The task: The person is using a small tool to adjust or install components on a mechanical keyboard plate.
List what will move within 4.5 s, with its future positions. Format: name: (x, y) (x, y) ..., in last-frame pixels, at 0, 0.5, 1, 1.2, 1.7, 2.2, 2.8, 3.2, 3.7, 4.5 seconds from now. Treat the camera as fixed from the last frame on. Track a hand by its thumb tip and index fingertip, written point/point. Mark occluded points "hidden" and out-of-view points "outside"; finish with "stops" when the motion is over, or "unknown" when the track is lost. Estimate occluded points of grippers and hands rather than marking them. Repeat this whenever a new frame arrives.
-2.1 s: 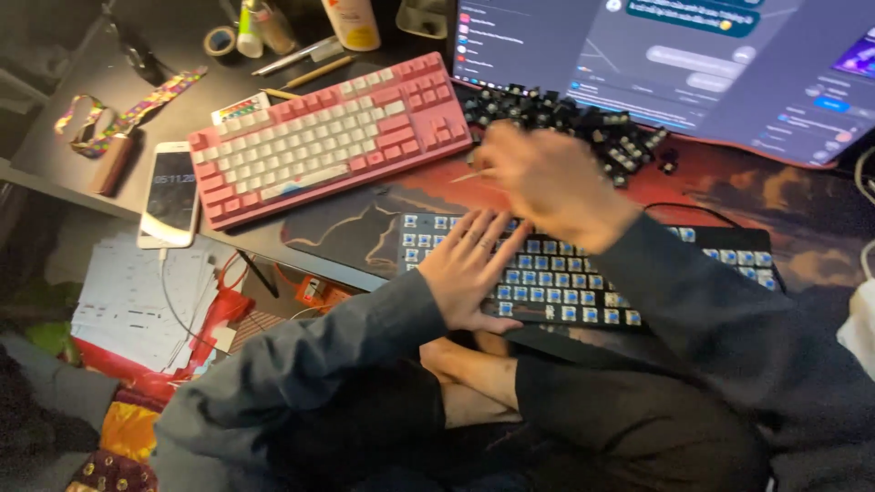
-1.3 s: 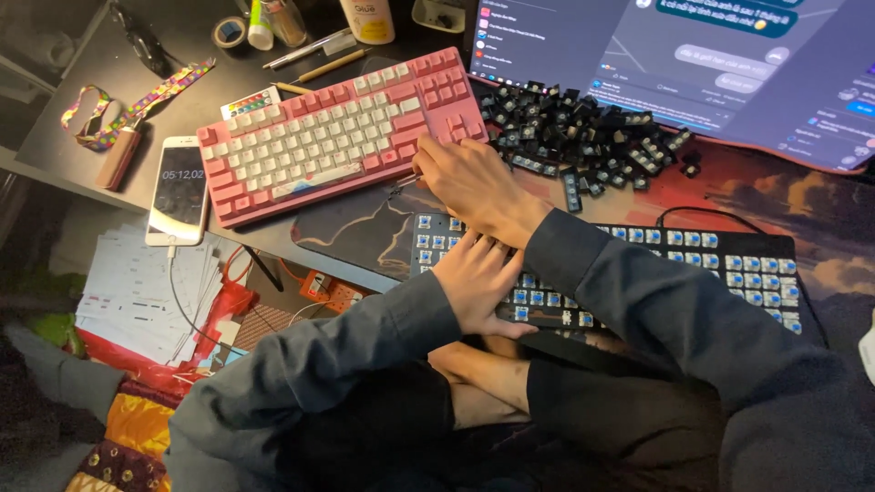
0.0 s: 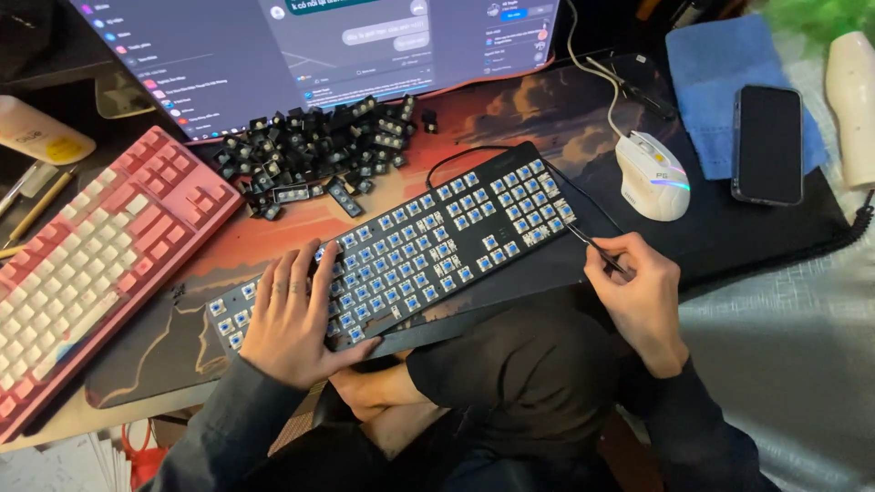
left hand: (378, 340)/(328, 244) (379, 341)/(328, 245) (381, 342)/(329, 246) (381, 343)/(329, 247) (381, 342)/(331, 246) (380, 342)/(331, 247) (380, 342)/(331, 246) (381, 343)/(332, 247) (381, 342)/(331, 246) (539, 252)/(530, 145)

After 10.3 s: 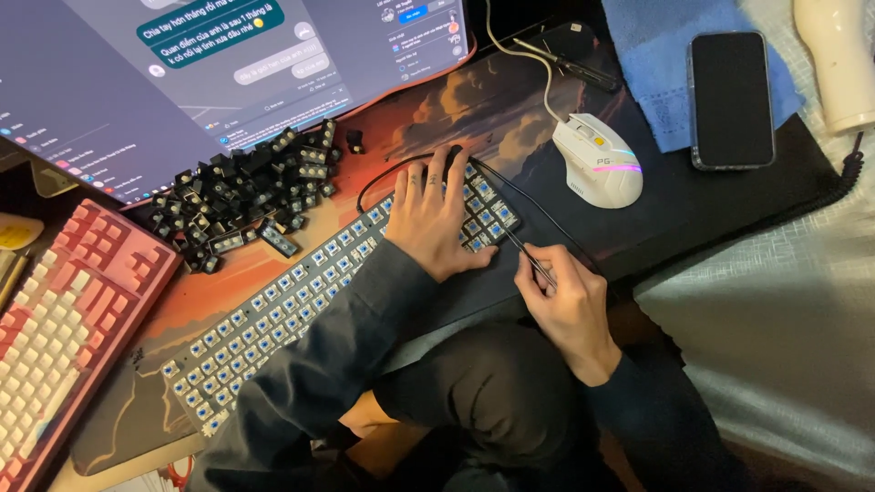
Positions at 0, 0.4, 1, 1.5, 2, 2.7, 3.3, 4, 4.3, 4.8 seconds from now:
thin metal tweezers: (530, 258) (529, 257) (528, 257) (535, 247) (592, 222) (460, 173) (487, 165) (491, 166) stops
black-handled screwdriver: (573, 67) (573, 67) (573, 67) (573, 67) (573, 67) (571, 58) (615, 148) (536, 176) (538, 194) (532, 187)
left hand: (490, 250)/(464, 147) (489, 251)/(464, 145) (487, 248)/(462, 146) (487, 246)/(465, 152) (510, 200)/(500, 196) (455, 196)/(460, 163) (466, 179)/(472, 175) (488, 178)/(465, 185) (470, 185)/(476, 184) (470, 186)/(478, 187)
right hand: (521, 254)/(523, 255) (521, 252)/(523, 255) (521, 253)/(523, 259) (526, 246)/(529, 239) (580, 219)/(584, 210) (585, 63)/(597, 38) (619, 139)/(637, 114) (519, 180)/(519, 165) (529, 213)/(522, 188) (529, 204)/(532, 189)

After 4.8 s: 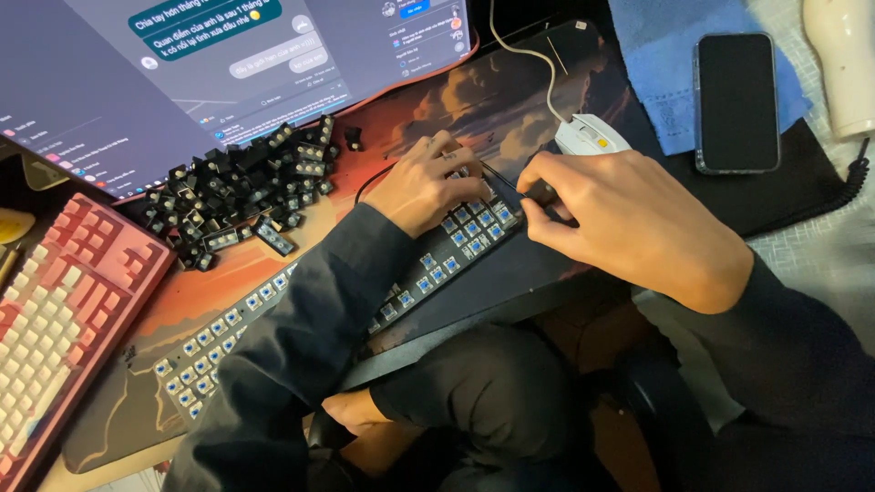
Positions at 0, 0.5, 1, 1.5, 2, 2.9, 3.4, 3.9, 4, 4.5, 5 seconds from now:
thin metal tweezers: (498, 179) (497, 178) (490, 172) (486, 167) (484, 170) (487, 176) (481, 171) (482, 172) (485, 174) (484, 173) (489, 178)
black-handled screwdriver: (539, 195) (524, 210) hidden hidden hidden hidden hidden (502, 209) (509, 212) (512, 216) hidden
right hand: (536, 213)/(539, 198) (519, 224)/(534, 209) (525, 226)/(502, 201) (561, 220)/(514, 202) (515, 228)/(505, 206) (510, 227)/(521, 204) (499, 222)/(517, 207) (527, 231)/(505, 202) (508, 237)/(521, 208) (475, 246)/(507, 160) (498, 215)/(542, 190)

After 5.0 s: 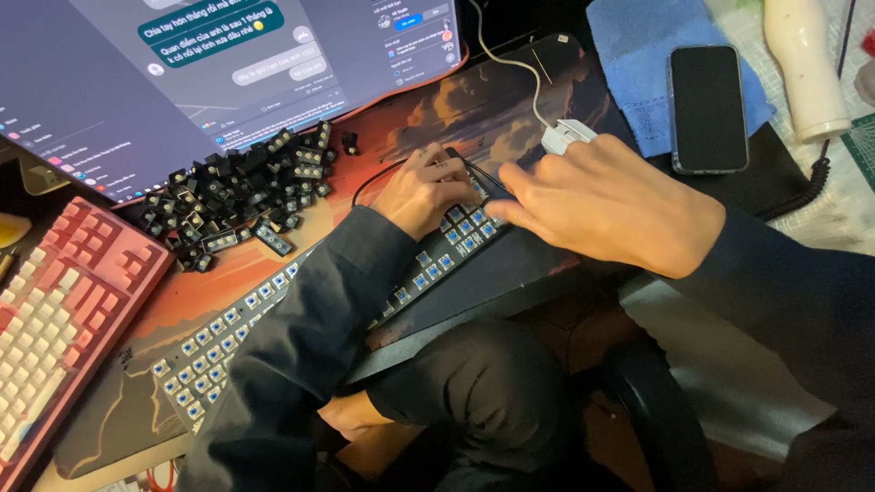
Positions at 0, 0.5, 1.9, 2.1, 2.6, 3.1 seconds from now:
right hand: (497, 209)/(538, 185) (480, 233)/(514, 203) (522, 224)/(474, 181) (501, 186)/(501, 165) (522, 210)/(480, 166) (547, 211)/(538, 192)

